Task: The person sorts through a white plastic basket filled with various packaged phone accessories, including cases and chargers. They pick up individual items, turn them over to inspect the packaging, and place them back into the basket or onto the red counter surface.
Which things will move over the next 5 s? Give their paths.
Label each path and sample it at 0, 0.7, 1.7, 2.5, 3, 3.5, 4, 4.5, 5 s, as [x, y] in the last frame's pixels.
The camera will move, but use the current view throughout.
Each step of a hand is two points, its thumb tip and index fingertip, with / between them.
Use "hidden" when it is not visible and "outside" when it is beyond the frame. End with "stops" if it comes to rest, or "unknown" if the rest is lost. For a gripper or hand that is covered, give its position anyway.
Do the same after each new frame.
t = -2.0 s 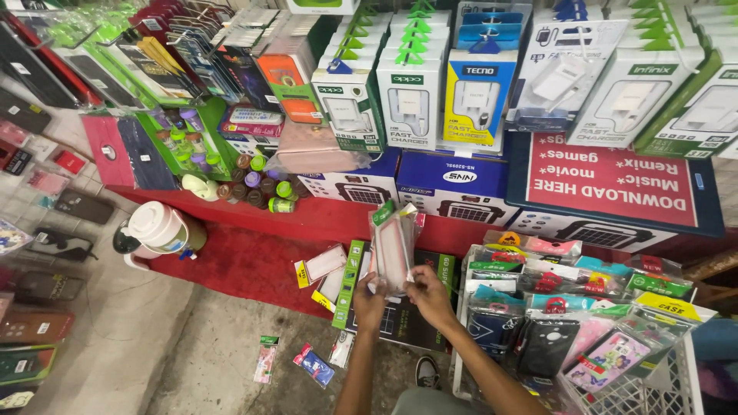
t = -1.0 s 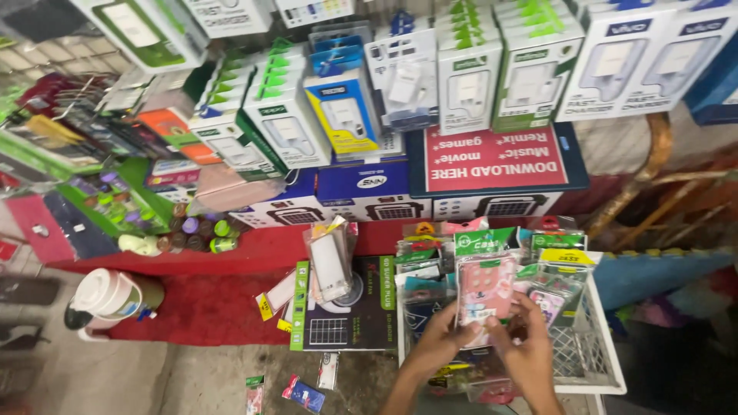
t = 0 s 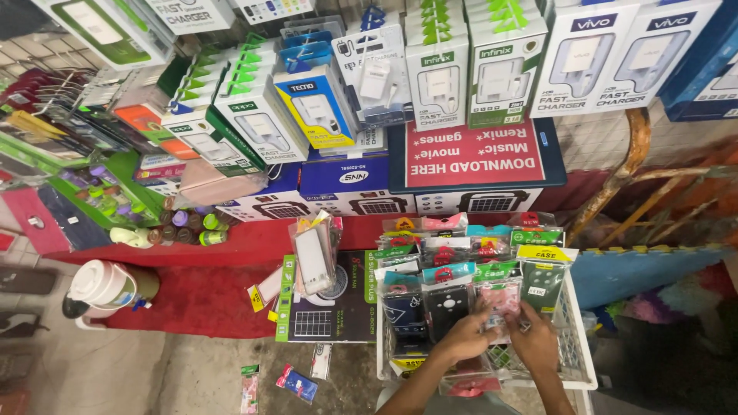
pink patterned phone case in green-header packet: [499, 302] [491, 321] stops
lavender phone case packet labeled Hot 11: [314, 258] [314, 258] [313, 270] [324, 271] [342, 284] [377, 293] [388, 323] [372, 342] [390, 357]
left hand: [499, 330]/[492, 306] [334, 296]/[333, 283] [306, 305]/[302, 298] [308, 316]/[299, 303] [333, 323]/[329, 302] [358, 323]/[359, 304] [355, 324]/[343, 291] [365, 357]/[328, 326] [366, 366]/[359, 369]
right hand: [505, 316]/[521, 300] [395, 296]/[394, 280] [323, 293]/[328, 292] [335, 311]/[341, 290] [338, 348]/[332, 322] [393, 322]/[396, 304] [411, 322]/[407, 307] [379, 360]/[364, 335] [408, 361]/[373, 342]

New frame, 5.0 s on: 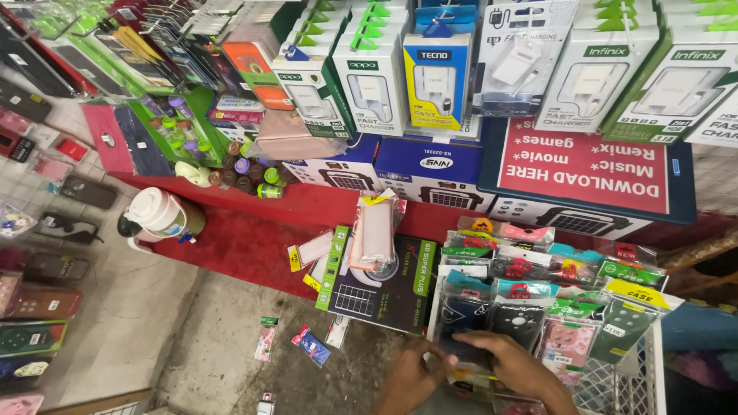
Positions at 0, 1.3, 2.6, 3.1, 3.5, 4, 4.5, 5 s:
plain pink phone case in yellow-header packet: [376, 229] [379, 236] [463, 258] [484, 301] [472, 294] [480, 295] stops
orange phone case packet: hidden hidden [483, 264] [505, 298] [525, 309] [534, 310] [540, 309] [533, 308]
left hand: [455, 360]/[441, 360] [369, 259]/[358, 255] [444, 300]/[438, 257] [467, 301]/[490, 288] [451, 299]/[476, 300] [483, 312]/[477, 278] [490, 314]/[487, 281] [493, 313]/[491, 286]
right hand: [492, 365]/[456, 335] [387, 262]/[395, 252] [483, 304]/[490, 275] [495, 321]/[526, 287] [502, 328]/[552, 279] [548, 315]/[568, 282] [553, 317]/[586, 283] [545, 314]/[575, 281]

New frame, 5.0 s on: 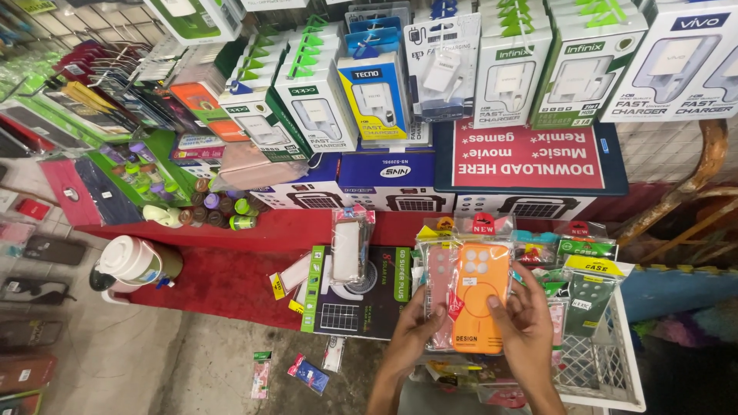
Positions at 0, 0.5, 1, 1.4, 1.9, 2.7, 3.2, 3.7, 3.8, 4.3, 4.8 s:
plain pink phone case in yellow-header packet: [438, 292] [440, 292] [459, 294] [474, 295] [479, 296] [473, 296] [532, 312] [541, 328] [539, 328] [545, 339] hidden
orange phone case packet: [481, 296] [470, 301] [493, 310] [527, 304] [544, 302] [531, 301] [605, 314] [585, 337] [583, 339] [585, 335] [579, 359]
left hand: [446, 307]/[445, 282] [460, 313]/[455, 284] [482, 322]/[479, 289] [480, 310]/[476, 284] [485, 310]/[482, 286] [483, 311]/[478, 286] [533, 309]/[531, 294] [555, 336]/[542, 309] [552, 333]/[538, 307] [555, 330]/[552, 297] [588, 394]/[580, 366]
right hand: [491, 300]/[513, 264] [481, 305]/[498, 271] [502, 316]/[507, 294] [541, 310]/[552, 287] [558, 308]/[570, 283] [546, 306]/[556, 282] [620, 320]/[634, 301] [595, 343]/[605, 330] [592, 345]/[601, 332] [598, 341]/[604, 318] [591, 369]/[573, 337]

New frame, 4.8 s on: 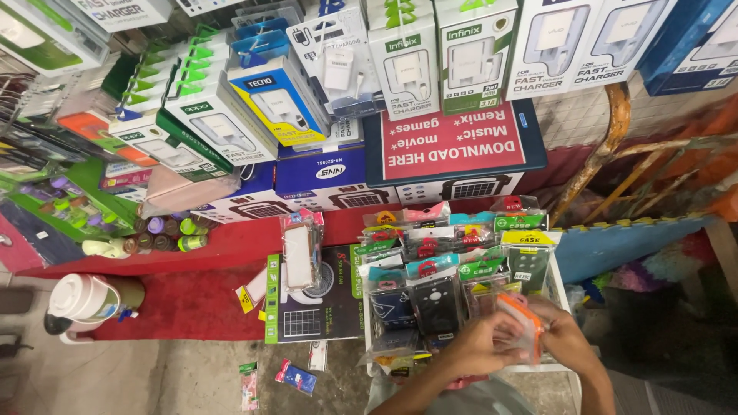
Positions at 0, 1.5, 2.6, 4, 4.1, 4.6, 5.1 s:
plain pink phone case in yellow-header packet: hidden [499, 309] [491, 304] [484, 302] stops
orange phone case packet: [519, 325] [528, 369] [513, 354] hidden hidden hidden hidden
brown phone case packet: [300, 255] [300, 255] [300, 255] [285, 259] [291, 258] [296, 262] [283, 265]
left hand: [524, 358]/[518, 333] [519, 385]/[519, 371] [518, 406]/[526, 375] [295, 287]/[286, 277] [293, 286]/[277, 277] [297, 288]/[288, 281] [287, 293]/[297, 284]
right hand: [534, 332]/[514, 305] [506, 345]/[497, 336] [494, 310]/[512, 290] [303, 281]/[300, 269] [305, 280]/[303, 266] [307, 279]/[314, 268] [297, 324]/[295, 297]

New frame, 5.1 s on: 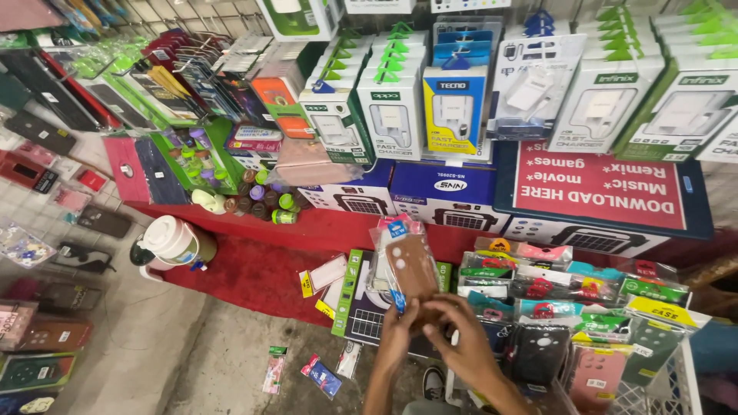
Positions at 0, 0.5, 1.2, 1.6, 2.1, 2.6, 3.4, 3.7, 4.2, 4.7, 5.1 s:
brown phone case packet: [413, 271] [527, 324] [536, 328] [488, 357] [480, 375] [481, 387] hidden hidden hidden hidden hidden
black phone case in pink-header packet: hidden [400, 252] [400, 252] [400, 252] [400, 252] [400, 252] [391, 252] [394, 254] [404, 271] [406, 279] [492, 306]
left hand: [413, 300]/[417, 294] [516, 346]/[518, 332] [528, 362]/[519, 337] [455, 332]/[467, 335] [444, 340]/[474, 365] [480, 394]/[483, 385] [412, 290]/[388, 260] [412, 298]/[394, 268] [414, 297]/[390, 282] [417, 300]/[386, 282] [473, 321]/[459, 295]
right hand: [422, 336]/[424, 307] [549, 341]/[551, 324] [557, 344]/[563, 321] [548, 342]/[505, 347] [507, 352]/[487, 364] [487, 375]/[480, 372] [415, 289]/[407, 272] [414, 297]/[414, 270] [413, 288]/[423, 277] [427, 302]/[432, 284] [518, 337]/[523, 316]

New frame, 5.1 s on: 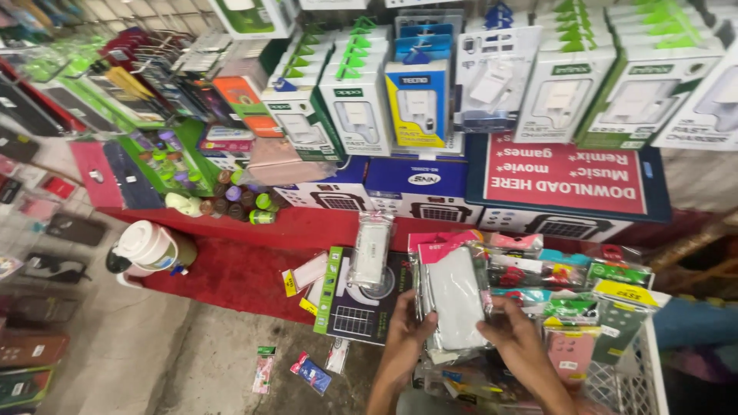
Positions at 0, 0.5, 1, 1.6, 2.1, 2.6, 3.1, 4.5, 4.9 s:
green phone case in pink-header packet: [475, 288] [504, 304] [502, 310] [613, 342] [634, 340] [624, 334] [626, 340] stops
black phone case in pink-header packet: [453, 297] [474, 310] [471, 309] [542, 335] [541, 334] [539, 335] [538, 336] [516, 320] [519, 335]
left hand: [436, 314]/[423, 290] [480, 323]/[462, 280] [492, 328]/[466, 287] [526, 333]/[528, 322] [520, 325]/[524, 323] [517, 325]/[522, 320] [521, 327]/[523, 320] [494, 319]/[487, 298] [498, 328]/[484, 300]
right hand: [481, 326]/[485, 305] [493, 362]/[498, 325] [516, 350]/[521, 317] [640, 350]/[650, 331] [648, 350]/[671, 344] [629, 350]/[648, 334] [567, 352]/[563, 324] [533, 336]/[541, 317] [533, 344]/[542, 328]

